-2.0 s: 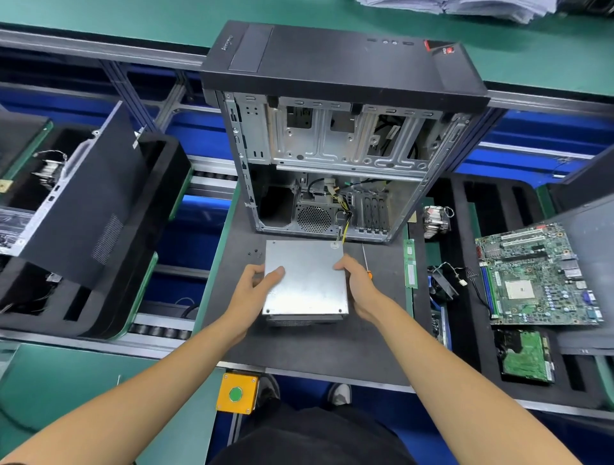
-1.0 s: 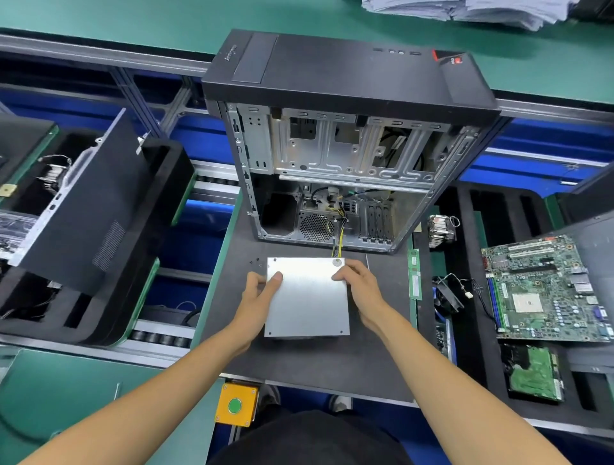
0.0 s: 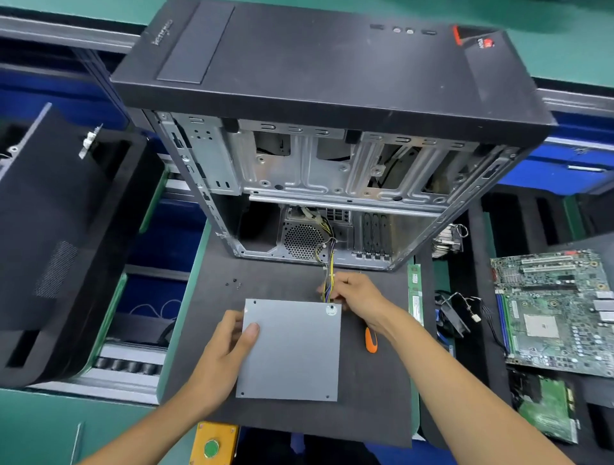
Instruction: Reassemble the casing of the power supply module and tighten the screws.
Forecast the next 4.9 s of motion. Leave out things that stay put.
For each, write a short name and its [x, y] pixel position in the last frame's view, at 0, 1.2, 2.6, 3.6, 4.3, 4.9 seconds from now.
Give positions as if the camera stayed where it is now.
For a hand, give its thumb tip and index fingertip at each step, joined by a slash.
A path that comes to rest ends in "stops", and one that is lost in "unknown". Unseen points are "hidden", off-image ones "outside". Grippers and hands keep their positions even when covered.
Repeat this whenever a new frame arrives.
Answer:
left hand: [255, 324]/[258, 327] [259, 319]/[251, 335] [312, 402]/[322, 311] [277, 339]/[260, 339] [277, 333]/[254, 330] [276, 340]/[252, 338]
right hand: [335, 297]/[322, 296] [322, 292]/[324, 297] [319, 287]/[316, 293] [310, 348]/[324, 323] [312, 331]/[322, 327] [319, 327]/[326, 334]

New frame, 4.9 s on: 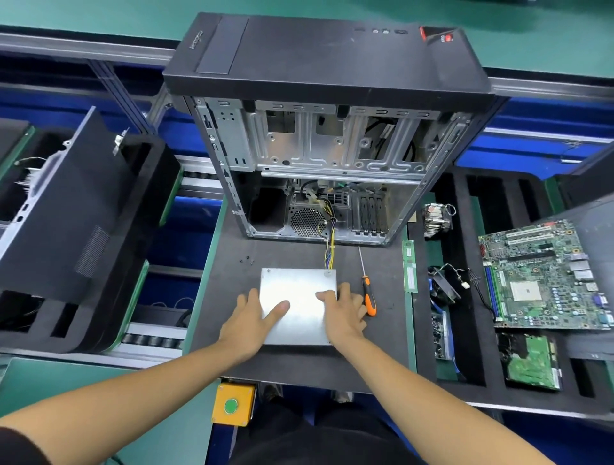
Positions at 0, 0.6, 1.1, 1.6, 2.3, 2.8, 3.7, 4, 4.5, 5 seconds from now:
orange and black screwdriver: [367, 289] [367, 289] [362, 287] [357, 268] [264, 236] [264, 231] [244, 241] [244, 243] [250, 241] [240, 242]
small screw: hidden hidden hidden [239, 260] hidden hidden hidden [272, 271] stops
left hand: [286, 300]/[265, 303] [286, 301]/[267, 303] [234, 270]/[228, 265] [238, 262]/[237, 263] [262, 266]/[261, 263] [265, 263]/[266, 262] [272, 270]/[270, 266] [275, 272]/[273, 268] [273, 272]/[271, 268] [271, 273]/[268, 272]
right hand: [323, 290]/[329, 298] [323, 291]/[327, 296] [362, 301]/[378, 295] [378, 281]/[380, 280] [286, 233]/[287, 232] [285, 228]/[285, 230] [266, 240]/[269, 238] [264, 241]/[269, 238] [267, 239]/[271, 237] [260, 242]/[256, 235]

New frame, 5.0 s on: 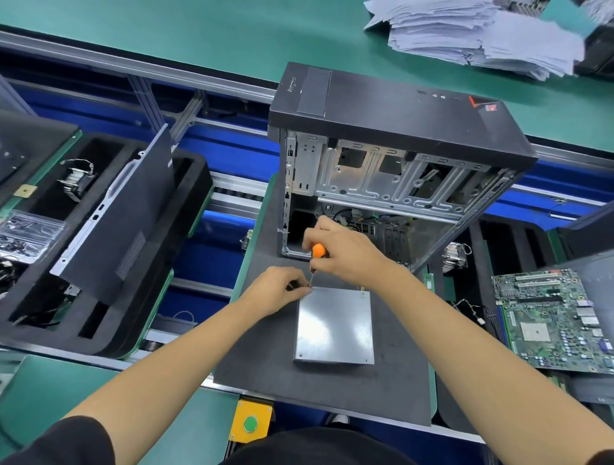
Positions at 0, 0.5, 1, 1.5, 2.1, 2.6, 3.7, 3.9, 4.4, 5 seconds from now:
orange and black screwdriver: [317, 258] [312, 262] [310, 267] [309, 266] [310, 266] [308, 265] [314, 272] [316, 263] [313, 270] [313, 264]
left hand: [310, 291]/[306, 290] [312, 289]/[307, 288] [313, 288]/[310, 287] [315, 270]/[317, 267] [306, 275]/[317, 268] [314, 284]/[317, 268] [316, 281]/[312, 275] [321, 280]/[320, 267] [310, 278]/[321, 268] [275, 277]/[278, 270]
right hand: [314, 260]/[311, 254] [312, 258]/[309, 247] [306, 263]/[298, 244] [300, 264]/[300, 246] [310, 265]/[296, 259] [307, 258]/[303, 248] [315, 266]/[306, 255] [311, 266]/[305, 247] [313, 262]/[305, 260] [310, 258]/[305, 251]

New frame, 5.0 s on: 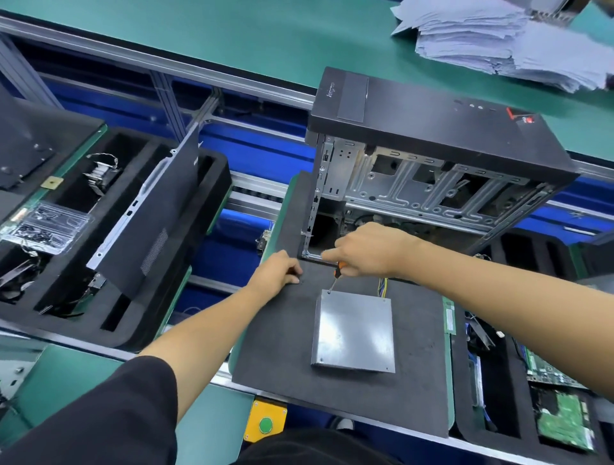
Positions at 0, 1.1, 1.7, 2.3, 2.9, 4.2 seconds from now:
orange and black screwdriver: [340, 268] [407, 261] [417, 272] [407, 277] [407, 275] [411, 274]
small screw: hidden [369, 280] [391, 298] hidden hidden hidden
left hand: [295, 279]/[298, 273] [363, 284]/[364, 282] [388, 300]/[389, 297] [385, 299]/[391, 296] [379, 294]/[382, 293] [390, 300]/[390, 284]
right hand: [338, 262]/[332, 255] [411, 250]/[416, 244] [415, 271]/[422, 261] [404, 274]/[410, 267] [404, 272]/[394, 262] [411, 268]/[415, 263]

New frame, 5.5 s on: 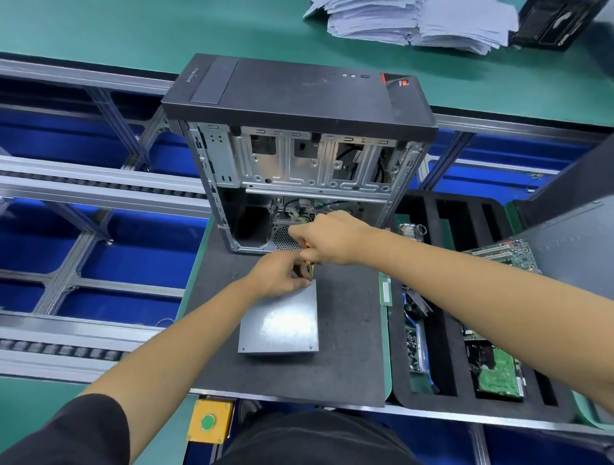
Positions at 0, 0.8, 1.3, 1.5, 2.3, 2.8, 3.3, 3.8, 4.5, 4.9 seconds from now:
orange and black screwdriver: [308, 251] [309, 252] [309, 255] [308, 251] [309, 256] [310, 249] [309, 253] [306, 263] stops
left hand: [310, 285]/[309, 279] [307, 283]/[313, 269] [311, 281]/[320, 266] [308, 283]/[318, 267] [308, 281]/[318, 272] [308, 283]/[309, 276] [310, 284]/[312, 278] [305, 285]/[308, 279] [312, 282]/[312, 278] [311, 281]/[314, 279]
right hand: [301, 249]/[307, 240] [305, 252]/[304, 237] [314, 253]/[309, 249] [309, 250]/[305, 246] [307, 258]/[309, 251] [303, 250]/[306, 241] [308, 254]/[305, 247] [294, 261]/[300, 253] [316, 259]/[298, 253] [314, 260]/[295, 252]

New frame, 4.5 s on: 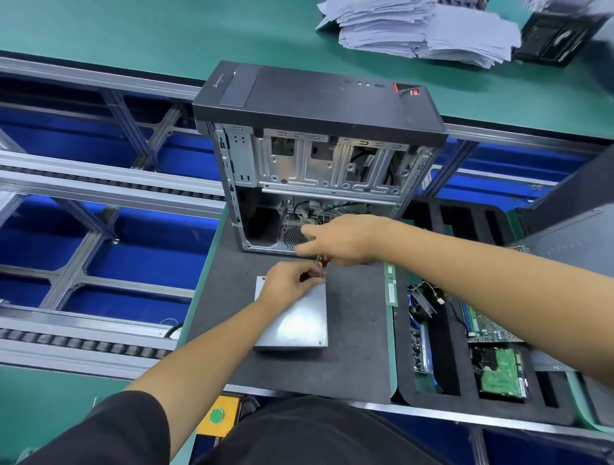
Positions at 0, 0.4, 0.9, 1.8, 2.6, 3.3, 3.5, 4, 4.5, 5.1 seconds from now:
orange and black screwdriver: [321, 260] [322, 260] [326, 257] [322, 255] [319, 254] [313, 260] [313, 257] [314, 253] [306, 262] [270, 293]
small screw: hidden hidden hidden hidden hidden hidden hidden [240, 288] [255, 317] [257, 321]
left hand: [322, 280]/[321, 276] [320, 279]/[324, 277] [323, 268]/[324, 262] [330, 277]/[324, 260] [290, 255]/[294, 248] [243, 278]/[239, 275] [246, 275]/[240, 274] [239, 290]/[240, 288] [255, 320]/[251, 317] [256, 327]/[254, 322]
right hand: [328, 256]/[311, 250] [326, 257]/[308, 249] [327, 254]/[316, 249] [320, 252]/[319, 242] [316, 252]/[315, 236] [316, 261]/[307, 253] [314, 248]/[318, 241] [317, 245]/[320, 241] [307, 254]/[308, 248] [277, 287]/[283, 279]

